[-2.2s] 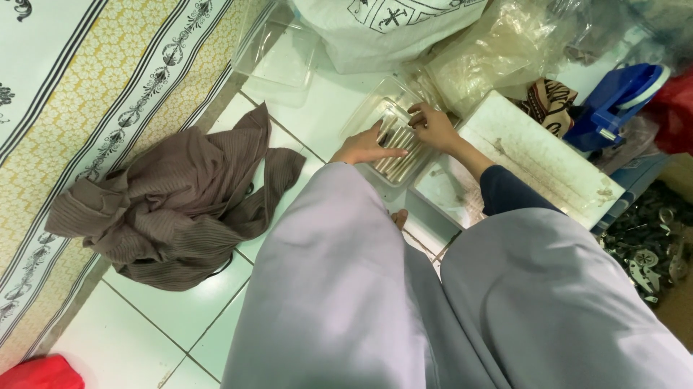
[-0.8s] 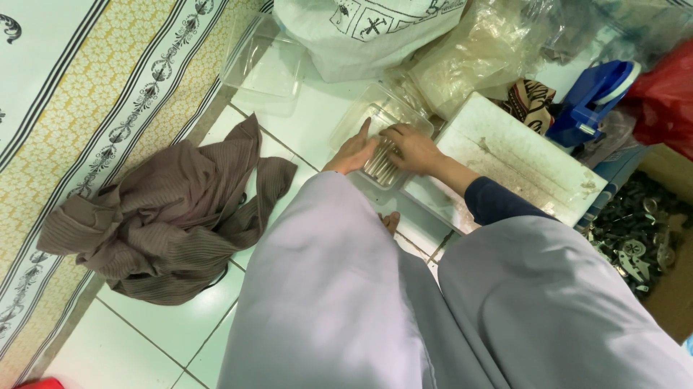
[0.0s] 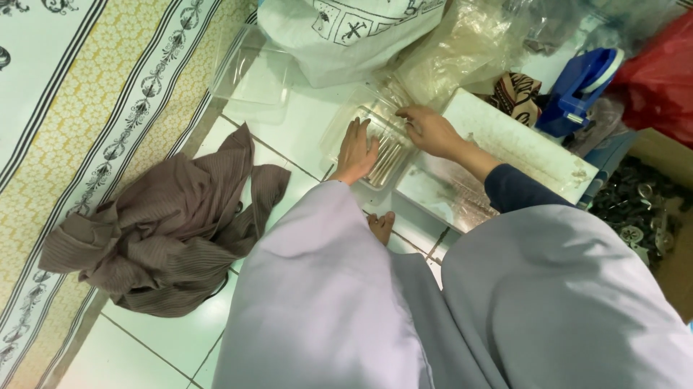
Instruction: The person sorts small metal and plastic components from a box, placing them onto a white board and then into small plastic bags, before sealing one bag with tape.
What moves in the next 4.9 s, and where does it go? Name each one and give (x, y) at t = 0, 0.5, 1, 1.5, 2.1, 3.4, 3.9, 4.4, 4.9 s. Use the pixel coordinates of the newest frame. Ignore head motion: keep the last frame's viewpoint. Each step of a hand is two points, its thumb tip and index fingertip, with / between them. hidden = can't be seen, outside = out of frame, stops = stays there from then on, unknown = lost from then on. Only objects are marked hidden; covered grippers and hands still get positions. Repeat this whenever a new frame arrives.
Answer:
brown and cream patterned batik cloth: (516, 97) (516, 97) (517, 87) (536, 143) (532, 179) (532, 189) (539, 172) (570, 166) (599, 160)
left hand: (374, 138)/(368, 121) (489, 122)/(487, 96) (515, 100)/(513, 91) (534, 138)/(529, 143) (530, 175)/(549, 156) (528, 149)/(520, 167) (517, 151)/(498, 139) (528, 161)/(508, 155) (535, 128)/(516, 158)
right hand: (406, 125)/(398, 113) (518, 115)/(521, 103) (509, 106)/(511, 98) (543, 140)/(540, 125) (561, 180)/(552, 156) (546, 160)/(543, 175) (573, 160)/(561, 156) (637, 144)/(625, 136) (653, 149)/(642, 141)

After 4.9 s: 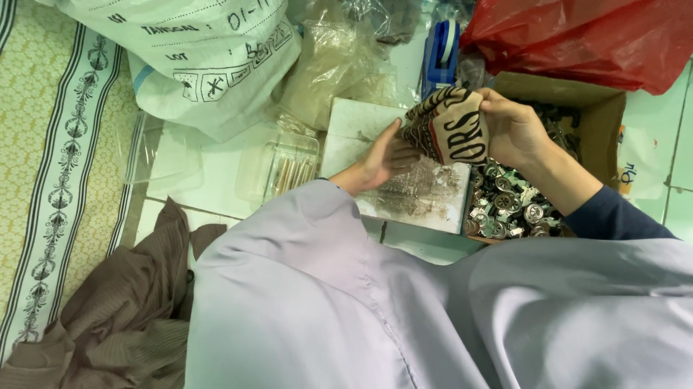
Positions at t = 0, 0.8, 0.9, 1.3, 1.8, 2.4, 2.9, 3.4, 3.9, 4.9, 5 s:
brown and cream patterned batik cloth: (448, 128) (418, 138) (419, 137) (417, 137) (421, 138) (421, 143) (421, 139) (415, 139) (419, 136) stops
left hand: (401, 117)/(413, 144) (403, 113)/(412, 116) (397, 116)/(410, 126) (404, 139)/(401, 148) (428, 144)/(433, 136) (422, 137)/(433, 144) (434, 148)/(437, 147) (394, 125)/(397, 129) (424, 143)/(427, 134) (428, 145)/(434, 130) (428, 140)/(435, 129)
right hand: (481, 103)/(472, 99) (513, 75)/(481, 83) (514, 68)/(474, 76) (521, 75)/(461, 80) (529, 85)/(466, 82) (513, 94)/(454, 92) (513, 93)/(452, 93) (527, 87)/(475, 84) (512, 95)/(464, 87) (505, 96)/(456, 94) (503, 98)/(453, 96)

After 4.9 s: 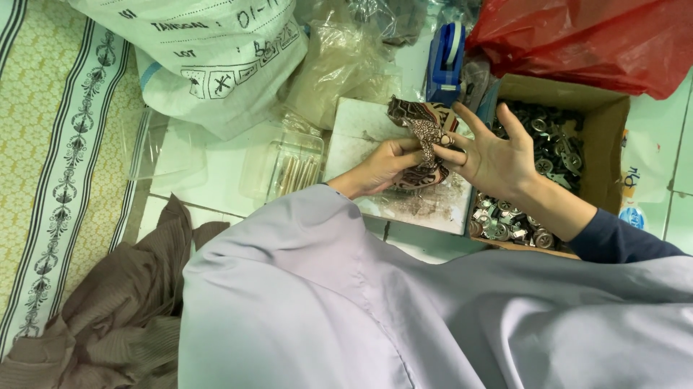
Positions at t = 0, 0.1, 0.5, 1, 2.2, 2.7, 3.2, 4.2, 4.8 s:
left hand: (430, 154)/(436, 139) (430, 149)/(437, 138) (415, 135)/(426, 130) (426, 146)/(431, 137) (424, 146)/(427, 151) (420, 147)/(424, 148) (414, 136)/(412, 138) (415, 133)/(421, 139) (418, 140)/(420, 156)
right hand: (508, 107)/(459, 104) (506, 109)/(455, 106) (518, 102)/(462, 99) (504, 112)/(440, 117) (497, 116)/(435, 128) (494, 112)/(442, 120) (491, 109)/(436, 117) (486, 119)/(426, 144) (474, 123)/(422, 150)

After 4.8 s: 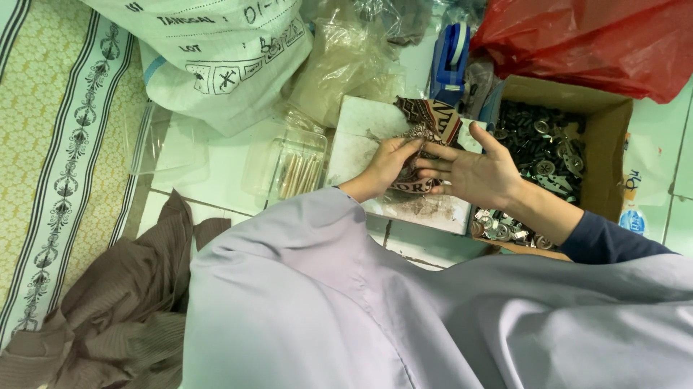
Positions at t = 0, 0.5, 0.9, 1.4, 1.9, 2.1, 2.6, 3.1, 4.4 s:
left hand: (419, 139)/(422, 155) (412, 125)/(422, 137) (418, 149)/(416, 166) (431, 156)/(426, 154) (432, 154)/(426, 151) (433, 158)/(427, 151) (429, 157)/(423, 154) (423, 157)/(419, 155) (356, 100)/(381, 91)
right hand: (477, 123)/(424, 149) (429, 151)/(443, 123) (431, 152)/(447, 175) (450, 152)/(453, 173) (451, 157)/(447, 177) (443, 153)/(453, 182) (444, 155)/(462, 188) (432, 149)/(443, 176) (430, 124)/(415, 125)

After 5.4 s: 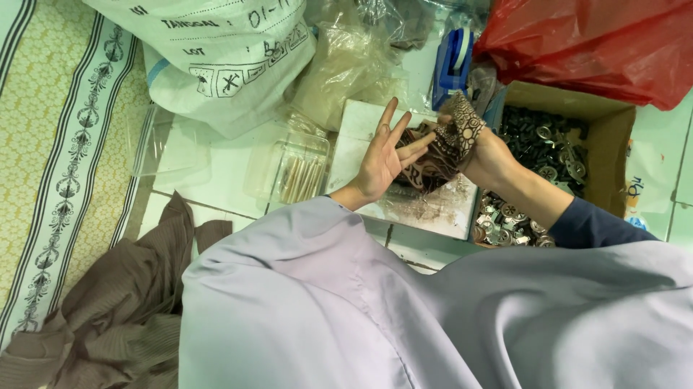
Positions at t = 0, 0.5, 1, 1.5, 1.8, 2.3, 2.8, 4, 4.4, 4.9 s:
brown and cream patterned batik cloth: (442, 146) (427, 155) (428, 155) (432, 154) (427, 154) (422, 160) (416, 159) (414, 157) (414, 161) (434, 159)
left hand: (385, 124)/(393, 96) (405, 132)/(406, 98) (413, 148)/(407, 100) (394, 134)/(400, 102) (394, 140)/(417, 118) (378, 128)/(409, 124) (424, 154)/(403, 120) (433, 138)/(415, 104) (420, 136)/(420, 124) (452, 199)/(464, 198)
right hand: (431, 134)/(433, 141) (439, 142)/(438, 136) (440, 143)/(422, 149) (457, 118)/(439, 120) (452, 135)/(438, 127) (429, 148)/(421, 146) (435, 145)/(433, 126) (411, 189)/(410, 162) (417, 171)/(402, 170) (418, 158)/(403, 154)

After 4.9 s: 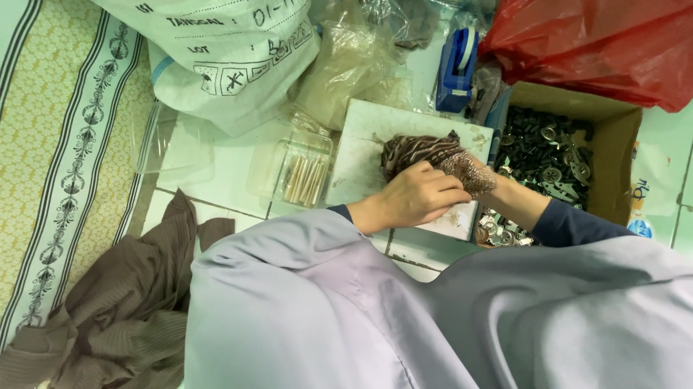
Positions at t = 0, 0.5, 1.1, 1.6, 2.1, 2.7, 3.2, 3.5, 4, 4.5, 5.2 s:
brown and cream patterned batik cloth: (435, 158) (447, 151) (442, 153) (445, 157) (447, 137) (440, 138) (449, 130) (457, 117) (405, 143) (412, 142) (403, 161)
left hand: (453, 199)/(466, 197) (427, 196)/(446, 143) (373, 121)/(436, 137) (383, 126)/(443, 154) (381, 117)/(438, 144) (436, 190)/(427, 180) (435, 207)/(428, 143) (376, 111)/(445, 162) (410, 165)/(422, 162) (421, 158)/(429, 164) (417, 166)/(405, 164)
right hand: (419, 157)/(405, 153) (442, 143)/(426, 138) (441, 147)/(434, 156) (447, 152)/(462, 178) (484, 128)/(484, 139) (475, 110)/(458, 121) (478, 107)/(466, 89) (480, 115)/(467, 91) (436, 152)/(426, 174) (432, 142)/(423, 139) (424, 179)/(421, 188)

